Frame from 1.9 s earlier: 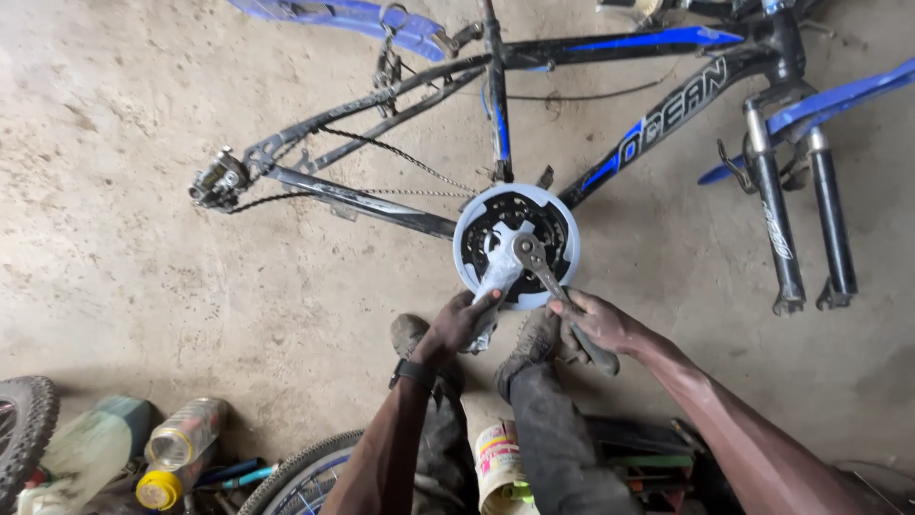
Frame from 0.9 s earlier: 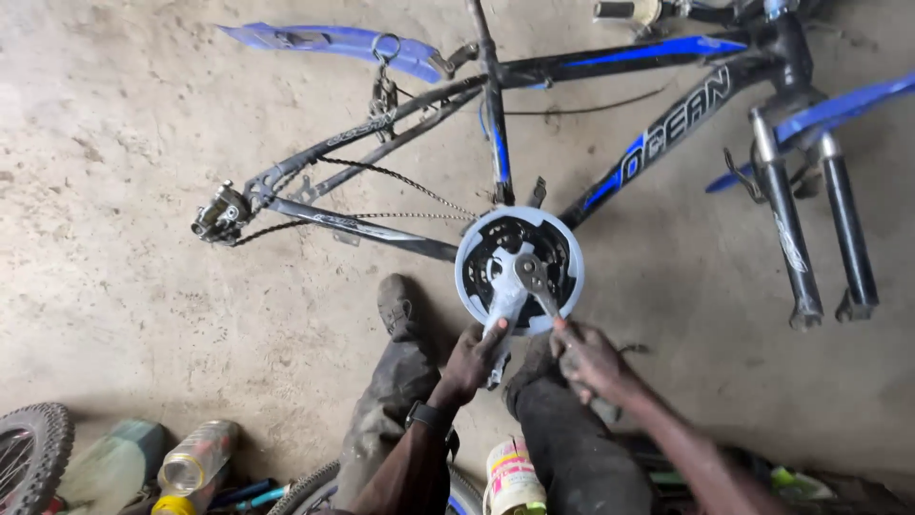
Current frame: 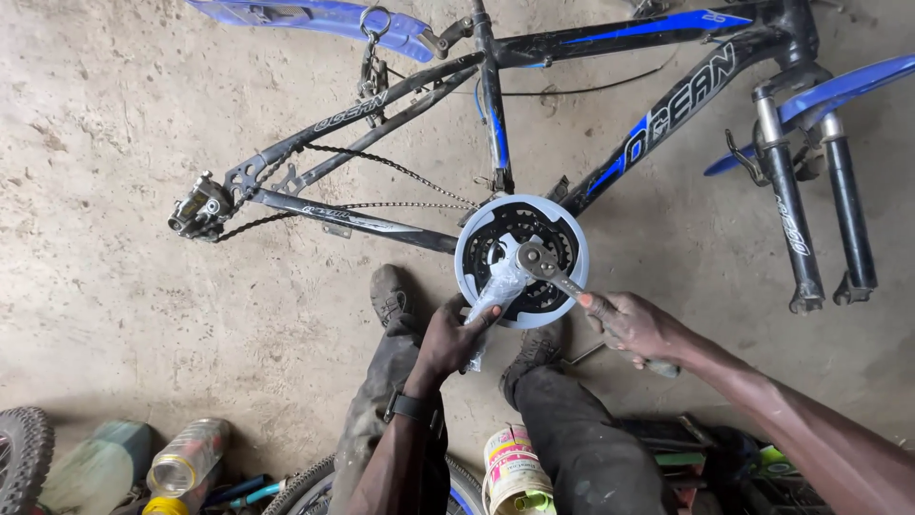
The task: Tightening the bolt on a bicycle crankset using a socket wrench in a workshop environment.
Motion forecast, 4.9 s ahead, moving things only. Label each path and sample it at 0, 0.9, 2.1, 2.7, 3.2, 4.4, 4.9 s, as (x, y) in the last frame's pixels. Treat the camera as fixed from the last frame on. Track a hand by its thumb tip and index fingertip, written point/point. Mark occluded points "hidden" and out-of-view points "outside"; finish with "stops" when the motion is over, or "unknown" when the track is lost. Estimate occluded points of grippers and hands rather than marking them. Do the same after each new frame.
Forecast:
ratchet socket wrench: (586, 300) (544, 326) (546, 325) (564, 318) (562, 315) (604, 379) (556, 320)
silver crankset with pale blue chain guard: (520, 260) (518, 258) (522, 257) (521, 258) (516, 259) (520, 283) (512, 262)
left hand: (507, 301)/(487, 304) (503, 295)/(495, 320) (510, 308)/(510, 316) (524, 305)/(503, 330) (499, 348)/(480, 347) (514, 374)/(504, 311) (504, 365)/(492, 354)
right hand: (587, 290)/(600, 330) (546, 315)/(536, 352) (547, 324)/(540, 366) (515, 255)/(524, 241) (516, 263)/(518, 265) (551, 223)/(567, 199) (535, 318)/(551, 320)

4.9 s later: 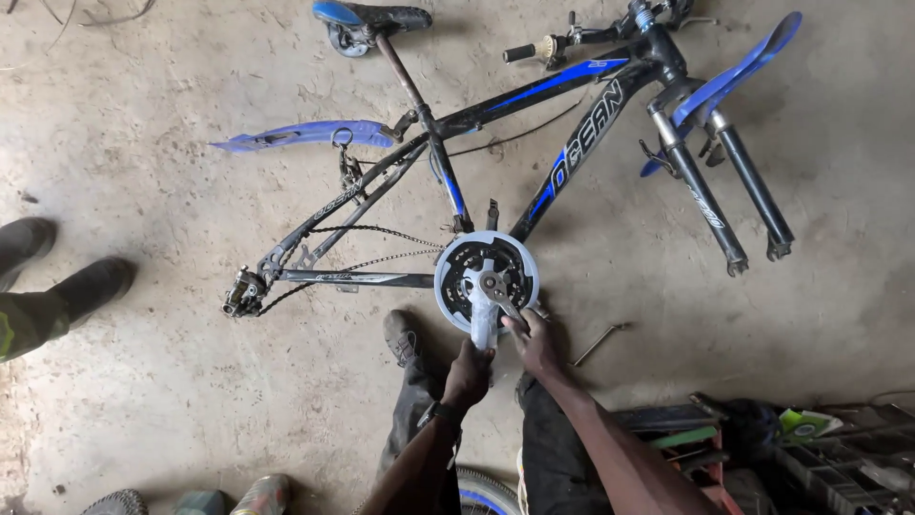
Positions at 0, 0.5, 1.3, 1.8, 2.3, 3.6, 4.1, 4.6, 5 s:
ratchet socket wrench: (516, 316) (542, 314) (538, 313) (536, 310) (532, 292) (540, 303) (539, 306) (536, 317) (537, 324)
left hand: (496, 365)/(485, 359) (488, 349)/(474, 351) (458, 330)/(444, 323) (473, 314)/(460, 332) (477, 309)/(462, 334) (478, 310)/(470, 341) (475, 296)/(465, 325) (475, 312)/(457, 326) (483, 309)/(460, 337)
right hand: (500, 318)/(514, 318) (530, 306)/(537, 328) (530, 311)/(532, 319) (526, 303)/(522, 320) (516, 286)/(522, 288) (549, 309)/(569, 327) (547, 315)/(568, 333) (542, 327)/(548, 339) (544, 342)/(555, 348)

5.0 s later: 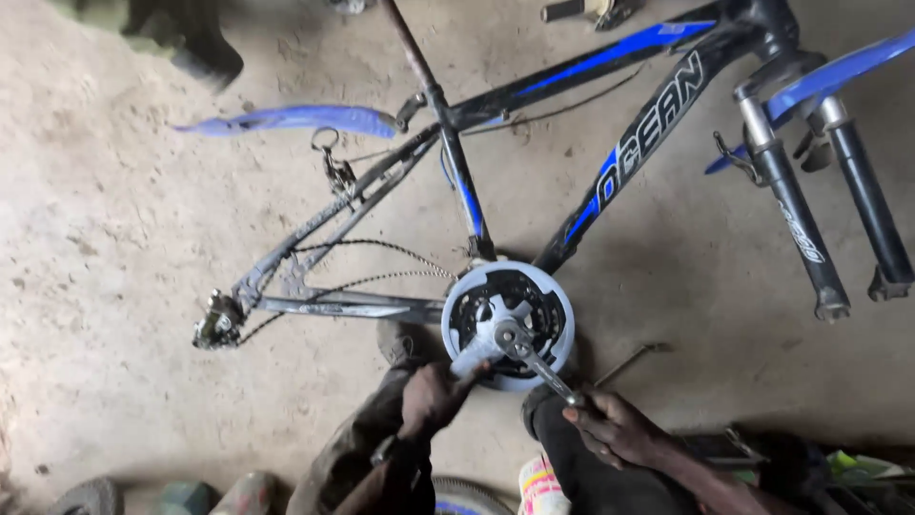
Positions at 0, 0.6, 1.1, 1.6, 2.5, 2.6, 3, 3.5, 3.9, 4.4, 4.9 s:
ratchet socket wrench: (559, 386) (556, 397) (555, 391) (565, 373) (573, 367) (562, 370) (550, 347) (554, 353) (542, 374) (549, 407) (584, 415)
clear plastic sleeve: (472, 356) (472, 356) (472, 356) (472, 356) (474, 380) (467, 390) (469, 400) (471, 415) (457, 457) (403, 428) (436, 399)
left hand: (489, 365)/(457, 391) (489, 368)/(454, 389) (488, 399)/(463, 410) (465, 412)/(449, 382) (467, 421)/(451, 405) (466, 431)/(446, 417) (470, 442)/(458, 453) (474, 466)/(464, 477) (458, 505)/outside (416, 476)/(419, 494) (446, 460)/(452, 466)
right hand: (567, 414)/(581, 422) (561, 421)/(569, 426) (539, 396)/(558, 376) (531, 373)/(556, 372) (544, 351)/(557, 366) (534, 359)/(537, 356) (520, 339)/(527, 338) (526, 343)/(535, 344) (512, 374)/(524, 373) (528, 388)/(522, 394) (576, 398)/(570, 399)

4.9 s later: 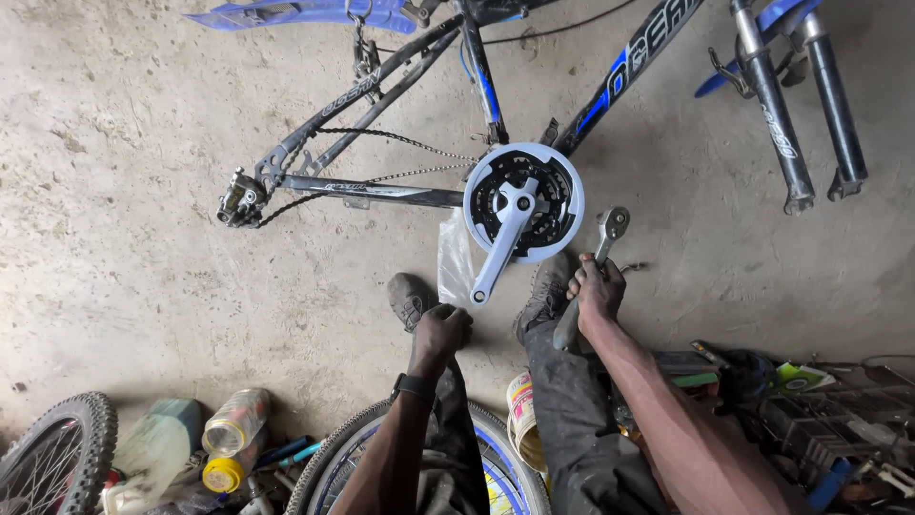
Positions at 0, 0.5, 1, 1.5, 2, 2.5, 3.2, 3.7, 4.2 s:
ratchet socket wrench: (590, 272) (555, 291) (537, 289) (557, 280) (553, 279) (551, 278) (554, 277) hidden hidden
clear plastic sleeve: (457, 260) (443, 220) stops
left hand: (467, 312)/(470, 321) (494, 267)/(490, 275) (506, 273)/(512, 289) (522, 296)/(515, 299) (502, 298)/(506, 303) (515, 296)/(508, 298) (509, 300)/(503, 301) (507, 302)/(501, 303) (496, 324)/(486, 321)
right hand: (584, 258)/(578, 259) (539, 274)/(543, 283) (546, 274)/(526, 271) (560, 252)/(553, 256) (553, 269)/(545, 264) (548, 272)/(539, 269) (551, 268)/(546, 268) (538, 278)/(538, 268) (538, 340)/(536, 335)

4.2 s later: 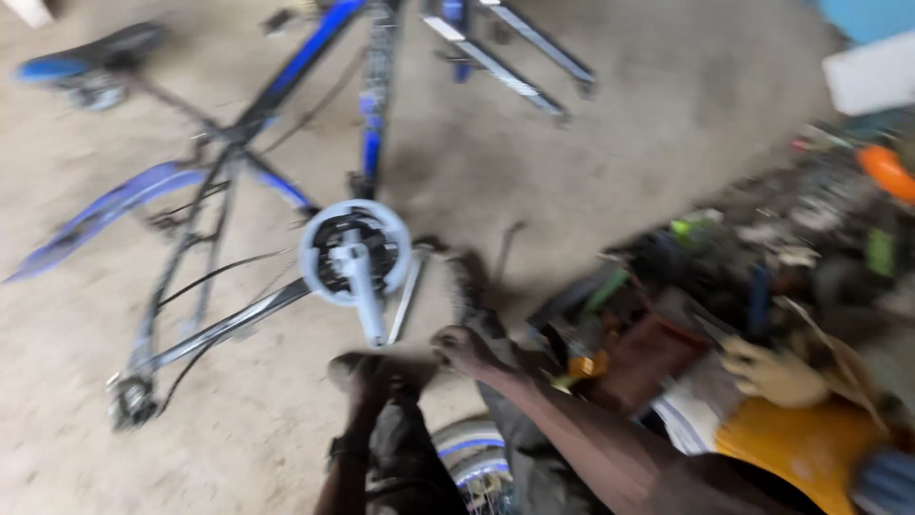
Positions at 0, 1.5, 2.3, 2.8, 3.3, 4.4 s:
black and blue crankset with pedal: hidden (668, 245) (674, 242) (683, 246) (736, 277) (703, 450)
left hand: (387, 358)/(384, 360) (590, 259)/(583, 260) (544, 267)/(542, 269) (567, 271)/(565, 273) (621, 281)/(605, 301) outside/(626, 474)
right hand: (433, 346)/(431, 343) (618, 264)/(612, 273) (633, 251)/(643, 247) (685, 251)/(687, 253) (704, 311)/(701, 311) (678, 434)/(670, 415)

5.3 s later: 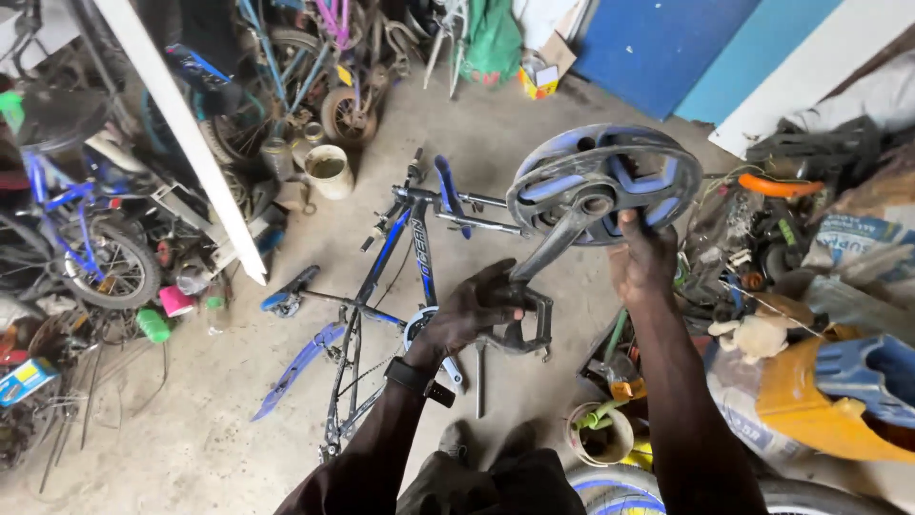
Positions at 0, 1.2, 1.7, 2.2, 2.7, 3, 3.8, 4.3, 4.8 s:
black and blue crankset with pedal: (593, 207) (700, 210) (612, 182) (547, 274) (551, 325) (538, 324) (517, 308) (516, 314) (505, 321)
left hand: (525, 322)/(518, 265) (517, 301)/(502, 238) (479, 302)/(476, 263) (502, 370)/(517, 363) (548, 412)/(542, 408) (537, 407)/(533, 405) (536, 373)/(534, 370) (533, 371)/(526, 372) (467, 361)/(468, 360)
right hand: (621, 216)/(630, 195) (698, 209)/(714, 161) (633, 200)/(642, 185) (590, 277)/(597, 282) (571, 318)/(587, 328) (553, 311)/(578, 321) (559, 311)/(551, 310) (530, 334)/(535, 331) (514, 326)/(519, 331)

